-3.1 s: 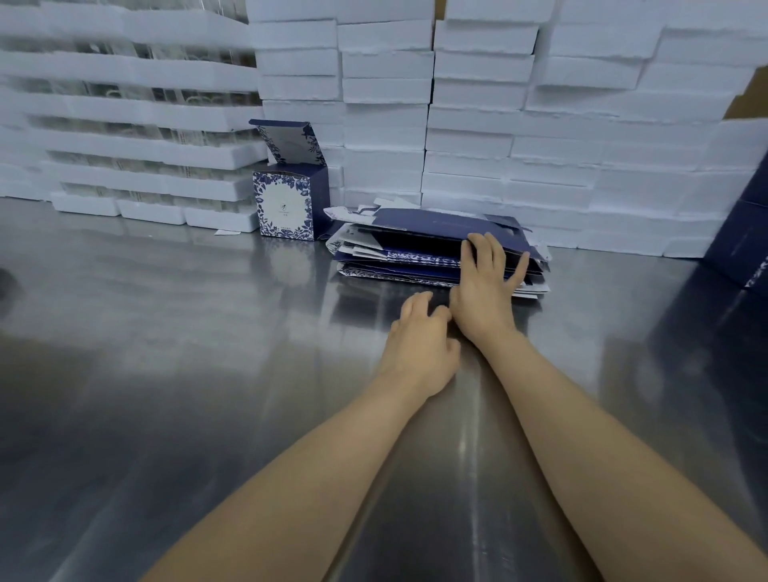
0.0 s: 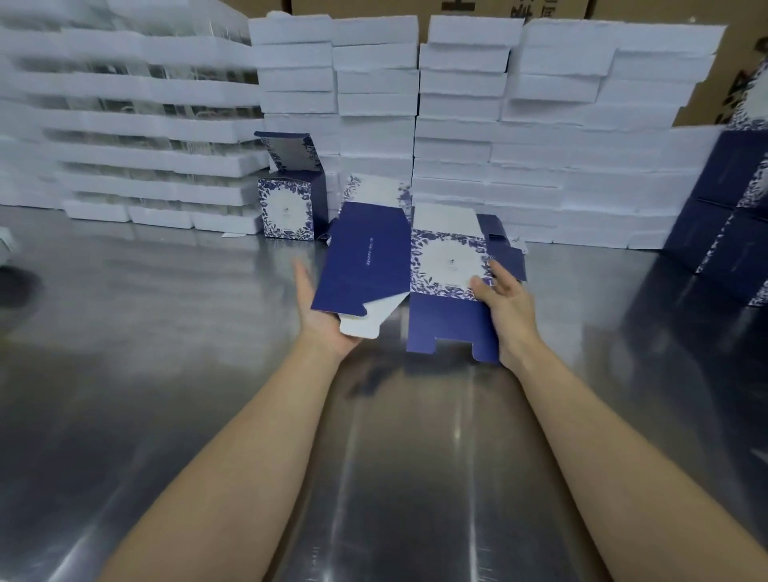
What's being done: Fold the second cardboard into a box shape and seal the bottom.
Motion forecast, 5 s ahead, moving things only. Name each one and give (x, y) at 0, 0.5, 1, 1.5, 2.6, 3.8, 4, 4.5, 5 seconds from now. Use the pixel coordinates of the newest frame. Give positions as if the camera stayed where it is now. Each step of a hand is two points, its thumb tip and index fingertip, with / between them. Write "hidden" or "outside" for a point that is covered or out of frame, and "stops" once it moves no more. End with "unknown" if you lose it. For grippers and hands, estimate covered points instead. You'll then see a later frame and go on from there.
navy floral cardboard box: (410, 266) (410, 268) (415, 309) (416, 316) (406, 297) (446, 306) (476, 247) (467, 243) (444, 245)
left hand: (321, 252)/(365, 252) (398, 310)/(401, 308) (398, 303)/(405, 282) (394, 309)/(352, 284) (349, 262)/(383, 273) (421, 280)/(417, 271) (355, 243)/(342, 212) (406, 317)/(403, 266) (375, 279)/(373, 285)
right hand: (471, 281)/(487, 262) (446, 252)/(435, 230) (410, 326)/(401, 302) (460, 313)/(478, 294) (513, 278)/(496, 288) (439, 283)/(432, 295) (501, 184)/(481, 177) (511, 280)/(519, 280) (475, 278)/(460, 297)

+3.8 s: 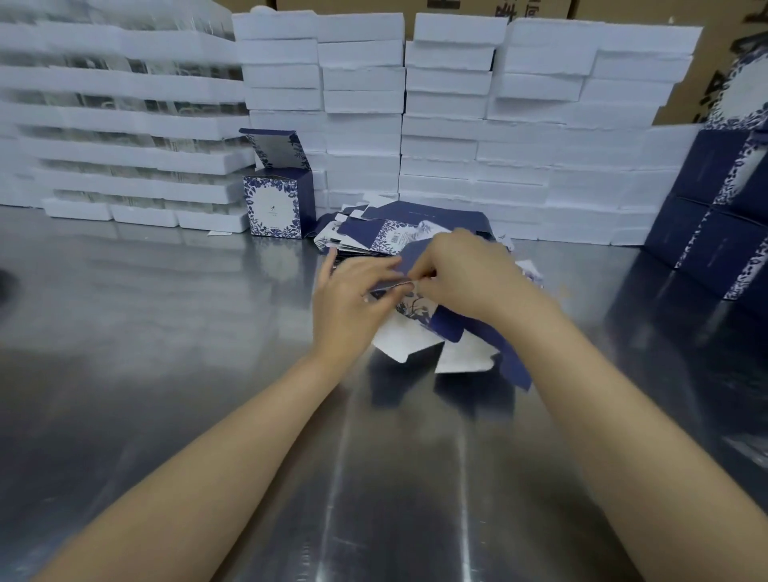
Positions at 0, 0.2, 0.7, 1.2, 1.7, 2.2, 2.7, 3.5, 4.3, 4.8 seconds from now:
navy floral cardboard box: (432, 302) (461, 244) (452, 240) (430, 242) (439, 245) (420, 240) (372, 256) (387, 259) (429, 252) (440, 254)
left hand: (406, 277)/(403, 269) (339, 241)/(326, 210) (392, 314)/(389, 263) (361, 276)/(359, 282) (370, 302)/(374, 293) (348, 274)/(352, 269) (312, 265)/(326, 260) (354, 282)/(338, 226) (394, 295)/(391, 248) (405, 300)/(400, 254)
right hand: (424, 280)/(417, 292) (482, 182)/(464, 175) (495, 276)/(502, 276) (460, 275)/(446, 294) (481, 271)/(467, 277) (475, 266)/(508, 216) (418, 329)/(412, 254) (429, 288)/(398, 253) (480, 237)/(455, 247) (427, 253)/(416, 233)

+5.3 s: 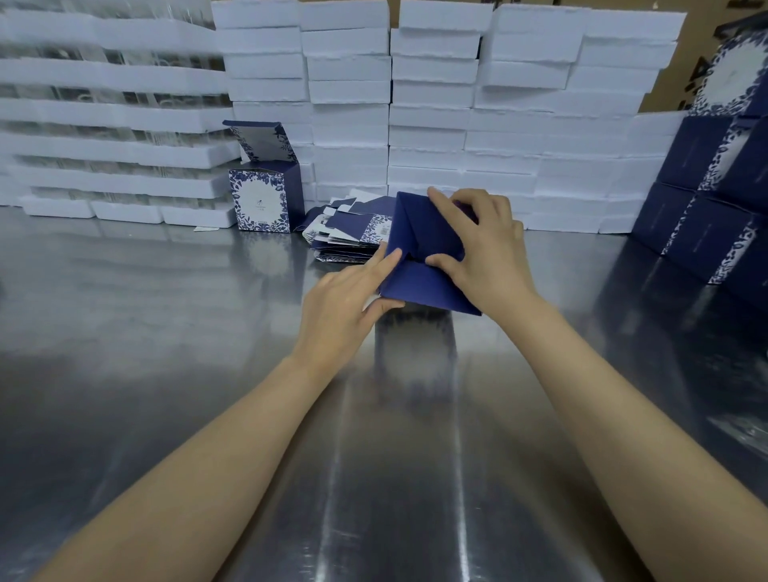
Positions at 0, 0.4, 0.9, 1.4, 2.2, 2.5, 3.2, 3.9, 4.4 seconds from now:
navy floral cardboard box: (434, 252) (434, 244) (400, 247) (404, 273) (418, 289) (399, 298) (404, 303) (418, 310) (434, 293)
left hand: (402, 296)/(390, 247) (400, 282)/(373, 226) (359, 261)/(334, 224) (315, 293)/(334, 269) (381, 263)/(388, 230) (359, 231)/(364, 263) (353, 239)/(351, 233) (352, 238)/(344, 252) (364, 201)/(343, 251)
right hand: (431, 254)/(435, 190) (450, 229)/(458, 195) (447, 224)/(444, 188) (474, 281)/(473, 271) (479, 231)/(450, 239) (431, 236)/(437, 211) (445, 231)/(454, 235) (450, 241)/(472, 235) (470, 209)/(488, 226)

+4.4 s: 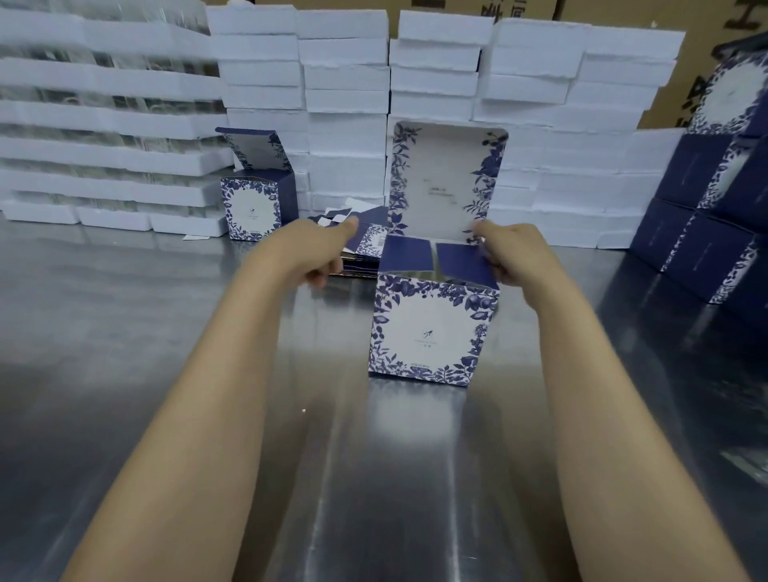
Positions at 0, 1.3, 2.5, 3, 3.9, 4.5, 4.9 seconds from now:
navy floral cardboard box: (432, 312) (411, 306) (398, 307) (400, 312) (402, 311) (394, 315) (403, 309)
left hand: (360, 216)/(337, 269) (358, 270)/(347, 280) (319, 209)/(328, 220) (368, 235)/(368, 255) (388, 202)/(382, 230) (392, 199)/(399, 203) (369, 201)/(377, 195)
right hand: (470, 226)/(490, 245) (465, 268)/(481, 279) (463, 240)/(455, 251) (457, 253)/(434, 256) (416, 214)/(411, 214) (407, 202)/(400, 210) (432, 210)/(433, 208)

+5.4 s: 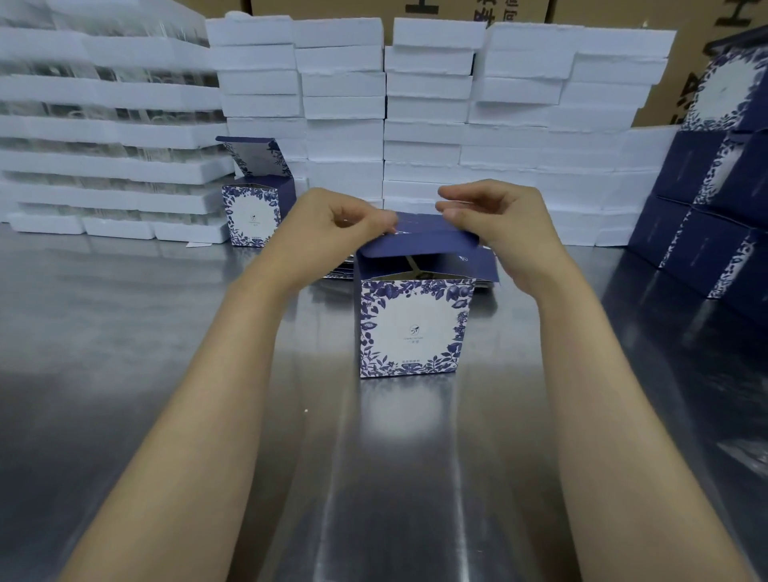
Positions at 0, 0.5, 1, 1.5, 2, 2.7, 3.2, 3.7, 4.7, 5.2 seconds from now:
navy floral cardboard box: (414, 307) (383, 304) (366, 300) (365, 312) (369, 313) (389, 306) (389, 295) (389, 292) (389, 293) (391, 281)
left hand: (394, 211)/(398, 226) (351, 242)/(354, 239) (343, 245)/(350, 244) (340, 241)/(329, 242) (347, 247)/(330, 243) (352, 252)/(350, 255) (370, 259)/(367, 246) (386, 264)/(383, 248) (380, 247)/(380, 260) (363, 262)/(351, 230)
right hand: (445, 212)/(443, 199) (430, 228)/(421, 237) (402, 253)/(396, 225) (403, 269)/(393, 246) (412, 248)/(408, 251) (386, 271)/(373, 249) (427, 269)/(406, 256) (435, 260)/(402, 255) (399, 254)/(399, 258) (422, 256)/(422, 237)

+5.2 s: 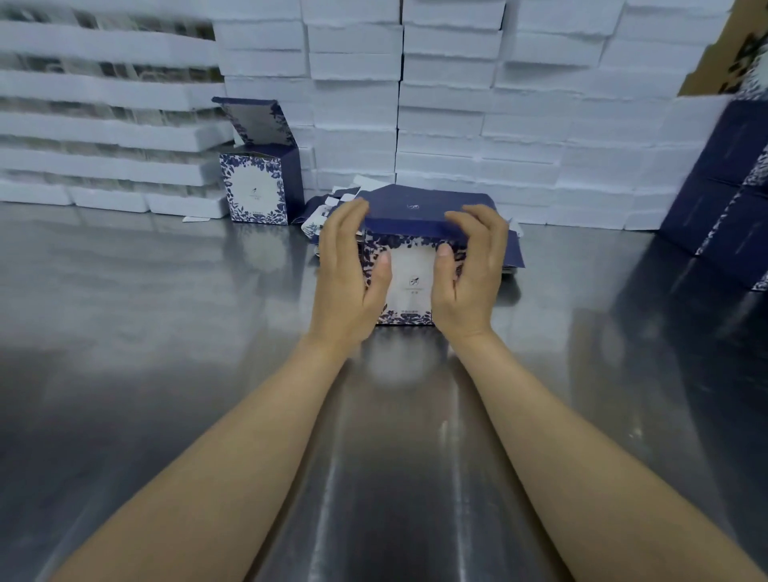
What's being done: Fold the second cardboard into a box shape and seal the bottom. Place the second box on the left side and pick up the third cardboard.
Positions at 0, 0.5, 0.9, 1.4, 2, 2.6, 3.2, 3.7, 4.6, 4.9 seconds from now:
navy floral cardboard box: (410, 266) (411, 263) (410, 261) (400, 256) (408, 257) (404, 263) (332, 263) (230, 224) (236, 191) (237, 198)
left hand: (379, 243)/(365, 206) (378, 240)/(378, 223) (382, 241)/(369, 224) (377, 238)/(363, 222) (396, 240)/(382, 227) (377, 233)/(358, 200) (329, 236)/(304, 209) (268, 226)/(203, 189) (313, 227)/(278, 196) (386, 275)/(396, 281)
right hand: (448, 238)/(447, 216) (437, 245)/(444, 225) (442, 237)/(466, 226) (405, 239)/(413, 236) (451, 239)/(436, 234) (439, 236)/(431, 226) (352, 253)/(346, 224) (430, 272)/(429, 241) (427, 268)/(404, 265) (410, 280)/(395, 290)

